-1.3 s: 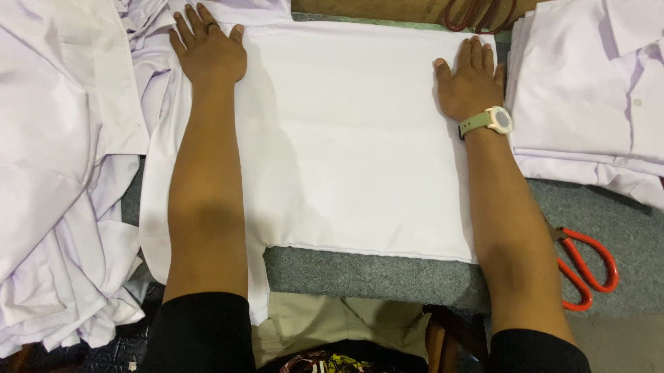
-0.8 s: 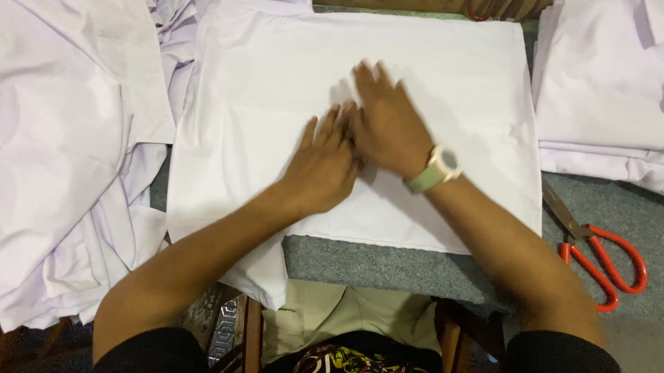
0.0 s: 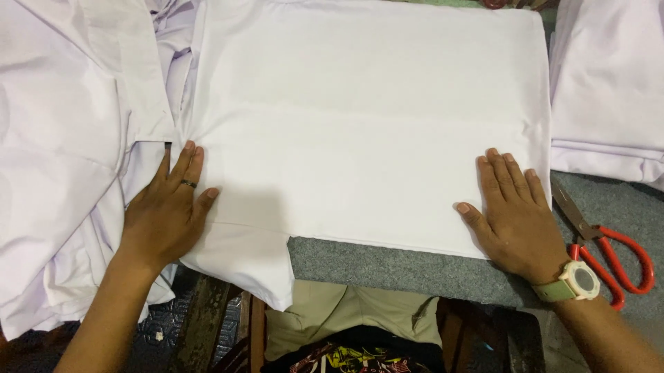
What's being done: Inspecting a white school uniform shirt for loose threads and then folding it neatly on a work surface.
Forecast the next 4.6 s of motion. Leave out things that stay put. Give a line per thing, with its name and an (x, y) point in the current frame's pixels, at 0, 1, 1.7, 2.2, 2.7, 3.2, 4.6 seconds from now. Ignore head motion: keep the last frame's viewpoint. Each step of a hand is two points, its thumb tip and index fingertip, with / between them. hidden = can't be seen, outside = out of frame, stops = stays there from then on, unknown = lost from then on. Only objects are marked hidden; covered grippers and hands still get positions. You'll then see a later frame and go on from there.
left hand: (212, 187)/(196, 151) (243, 182)/(231, 143) (245, 199)/(241, 159) (283, 212)/(283, 161) (267, 207)/(264, 169) (201, 164)/(192, 129) (264, 208)/(247, 160)
right hand: (461, 207)/(480, 158) (381, 216)/(372, 173) (394, 242)/(370, 187) (416, 215)/(445, 158) (462, 224)/(492, 182) (467, 226)/(500, 187) (458, 223)/(484, 177)

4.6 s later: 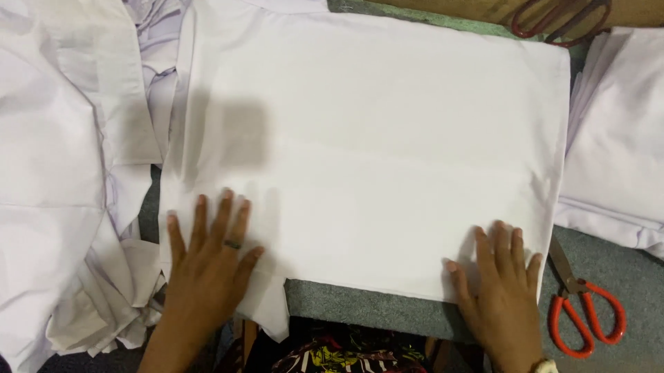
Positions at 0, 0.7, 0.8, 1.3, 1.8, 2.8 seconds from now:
left hand: (261, 250)/(243, 201) (304, 222)/(280, 168) (280, 225)/(254, 172) (281, 217)/(257, 159) (363, 55)/(353, 12) outside
right hand: (451, 274)/(482, 229) (418, 234)/(450, 188) (437, 238)/(472, 193) (451, 232)/(485, 182) (391, 68)/(410, 30) (491, 70)/(516, 37)

